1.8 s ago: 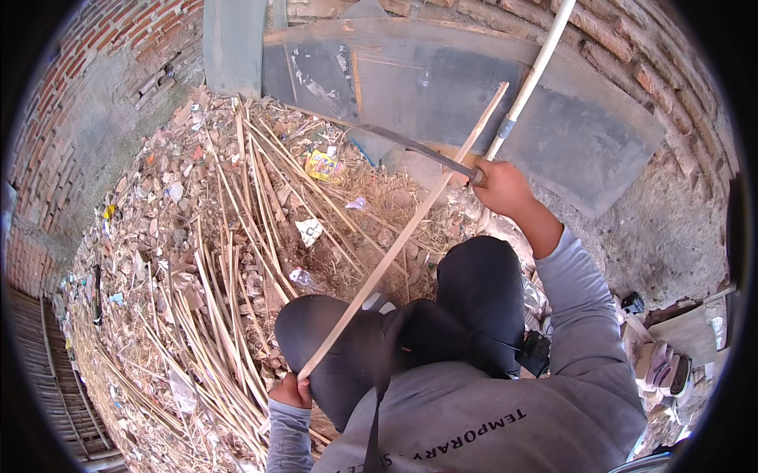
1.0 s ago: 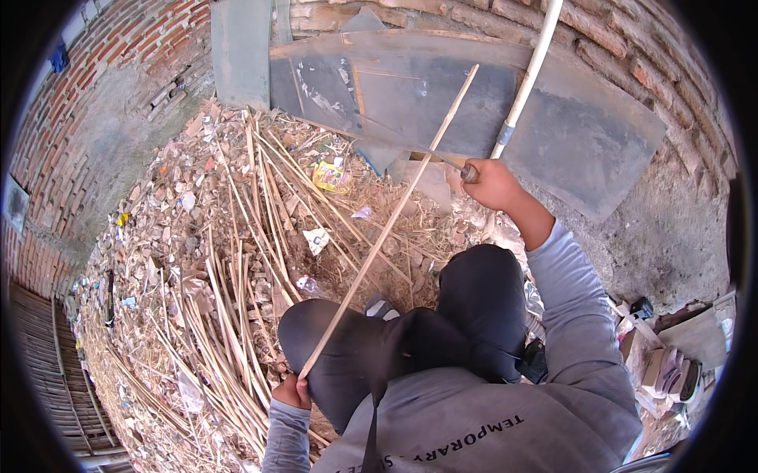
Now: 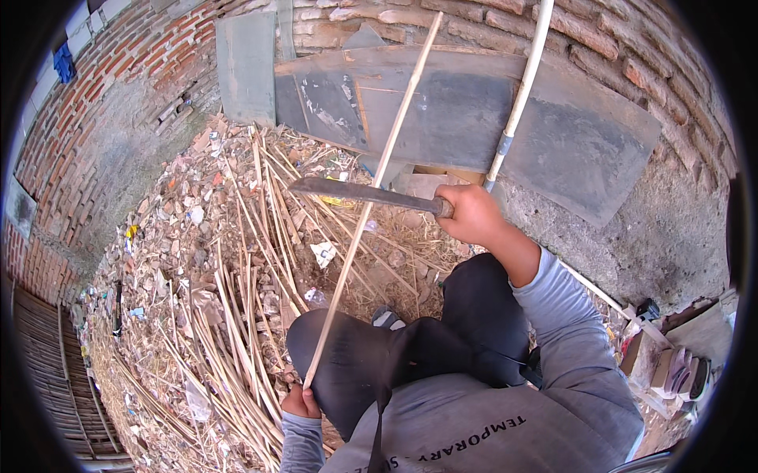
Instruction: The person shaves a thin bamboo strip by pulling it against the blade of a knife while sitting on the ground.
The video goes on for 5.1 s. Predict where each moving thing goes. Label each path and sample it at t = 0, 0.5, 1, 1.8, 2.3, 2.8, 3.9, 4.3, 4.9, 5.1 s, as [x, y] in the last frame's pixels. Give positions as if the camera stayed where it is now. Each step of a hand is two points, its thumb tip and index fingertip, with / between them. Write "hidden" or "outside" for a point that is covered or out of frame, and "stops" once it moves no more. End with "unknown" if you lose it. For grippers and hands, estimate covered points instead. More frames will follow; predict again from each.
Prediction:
thin bamboo strip: [367, 207] [347, 205] [339, 232] [348, 265] [343, 272] [355, 278] [347, 273] [354, 277] [358, 289] [358, 293]
long knife: [377, 195] [388, 265] [336, 322] [324, 294] [315, 313] [323, 312] [320, 256] [325, 243] stops
left hand: [309, 387]/[307, 395] [306, 378]/[299, 375] [299, 388]/[314, 393] [307, 409]/[312, 423] [307, 417]/[308, 428] [306, 415]/[303, 426] [300, 420]/[301, 432] [298, 422]/[298, 434] [294, 429]/[292, 440] [296, 429]/[293, 440]
right hand: [441, 217]/[439, 201] [453, 271]/[452, 256] [401, 304]/[395, 293] [386, 288]/[381, 283] [376, 306]/[371, 301] [382, 290]/[377, 285] [369, 289]/[369, 269] [368, 289]/[368, 281] [368, 293]/[368, 286] [367, 292]/[365, 286]

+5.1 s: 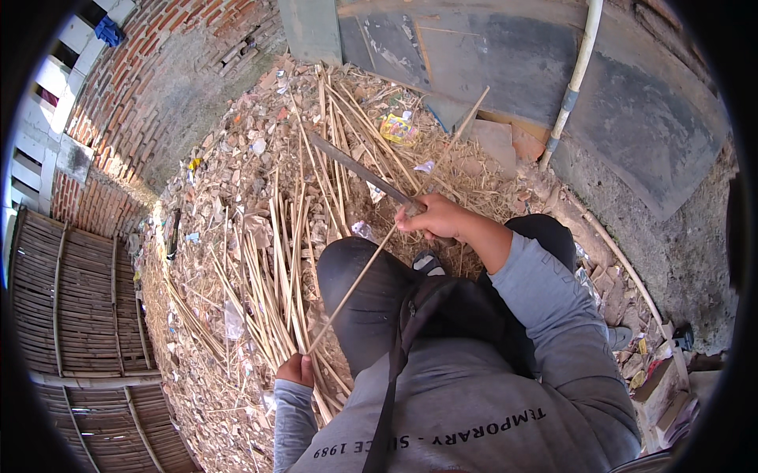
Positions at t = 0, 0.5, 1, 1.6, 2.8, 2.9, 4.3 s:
long knife: [368, 175] [369, 170] [359, 227] [355, 234] [370, 195] [368, 199] [364, 233]
left hand: [308, 355]/[304, 365] [340, 343]/[324, 335] [335, 332]/[333, 336] stops
right hand: [400, 226]/[402, 221] [401, 223]/[401, 218] [421, 237]/[418, 221] [414, 240]/[413, 233] [425, 220]/[427, 214] [425, 219]/[426, 212] [431, 224]/[427, 216]

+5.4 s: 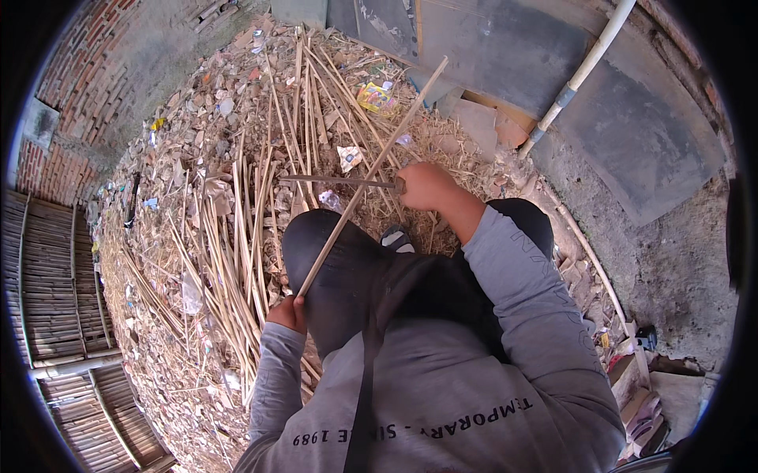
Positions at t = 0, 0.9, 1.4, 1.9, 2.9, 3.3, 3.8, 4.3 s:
thin bamboo strip: [362, 189] [372, 193] [370, 199] [375, 198] [389, 196] [376, 201] [376, 194] [380, 194]
long knife: [347, 181] [386, 122] [380, 128] [379, 132] [394, 169] [380, 164] [385, 153] [406, 138]
left hand: [300, 296]/[297, 304] [299, 299]/[295, 306] [304, 298]/[300, 306] [308, 302]/[305, 309] [316, 297]/[311, 302] [311, 297]/[306, 304] stops
right hand: [409, 197]/[404, 190] [427, 160]/[429, 147] [417, 165]/[426, 147] [437, 153]/[447, 136] [462, 173]/[463, 159] [446, 169]/[444, 158] [445, 166]/[445, 154] [463, 160]/[465, 148]

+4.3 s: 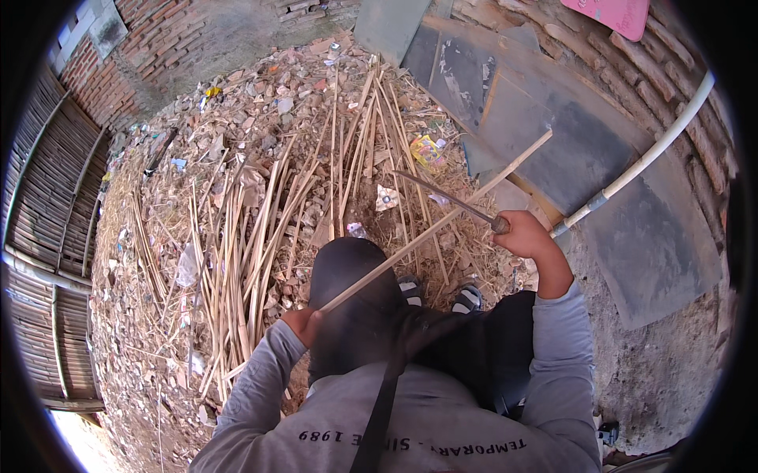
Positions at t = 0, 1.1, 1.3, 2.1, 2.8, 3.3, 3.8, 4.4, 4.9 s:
long knife: [454, 201] [420, 226] [444, 193] [433, 204] [479, 185] [452, 196] [428, 217] [470, 184] [420, 211]
right hand: [497, 237]/[501, 226] [477, 246]/[477, 230] [481, 237]/[481, 222] [480, 241]/[476, 231] [495, 230]/[499, 223] [487, 238]/[488, 229] [484, 241]/[487, 233] [497, 228]/[500, 220] [477, 233]/[480, 228]

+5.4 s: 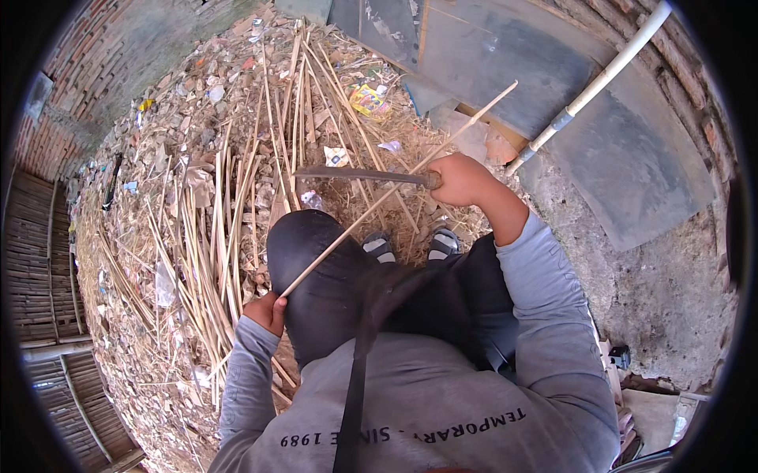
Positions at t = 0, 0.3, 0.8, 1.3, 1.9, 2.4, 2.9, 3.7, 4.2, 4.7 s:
thin bamboo strip: [377, 205] [370, 192] [368, 199] [364, 195] [364, 195] [360, 198] [366, 195] [363, 208] [361, 209] [359, 199]
long knife: [371, 175] [369, 160] [368, 173] [366, 176] [356, 173] [374, 146] [374, 155] [349, 186] [345, 198] [366, 141]
right hand: [436, 190]/[435, 177] [427, 188]/[431, 173] [420, 193]/[424, 171] [424, 176]/[429, 160] [431, 182]/[429, 170] [424, 184]/[425, 174] [422, 176]/[437, 164] [411, 207]/[410, 196] [413, 204]/[414, 193] [415, 179]/[423, 166]

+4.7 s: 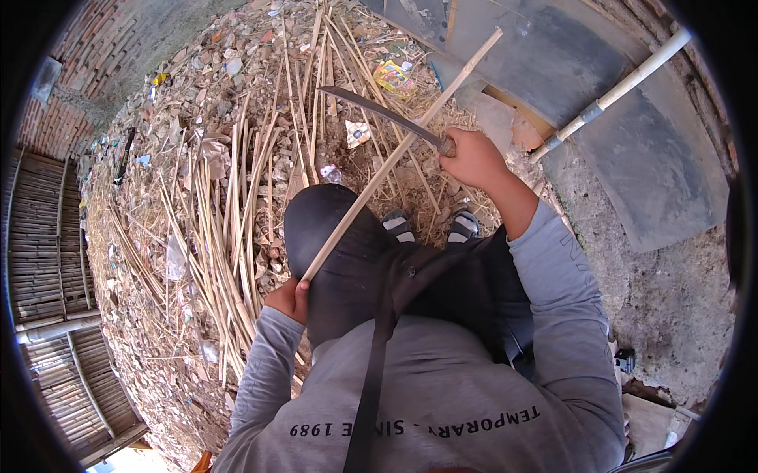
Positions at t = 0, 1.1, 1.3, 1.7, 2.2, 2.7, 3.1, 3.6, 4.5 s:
thin bamboo strip: [381, 175] [372, 171] [372, 176] [378, 177] [380, 171] [386, 162] [390, 152] [386, 157] [368, 161]
long knife: [391, 116] [359, 158] [376, 134] [396, 123] [395, 109] [372, 136] [432, 62] [408, 103] [353, 156]
left hand: [305, 281]/[297, 294] [308, 281]/[292, 290] [309, 279]/[294, 287] [309, 281]/[294, 288] [307, 281]/[292, 289] [305, 282]/[292, 291] [307, 291]/[293, 294] [307, 299]/[294, 305] [303, 289]/[297, 299]
right hand: [441, 157]/[449, 145] [425, 183]/[423, 170] [433, 171]/[432, 158] [446, 163]/[446, 154] [446, 156]/[448, 143] [450, 152]/[448, 142] [473, 123]/[476, 108] [472, 141]/[472, 116] [427, 172]/[428, 157]

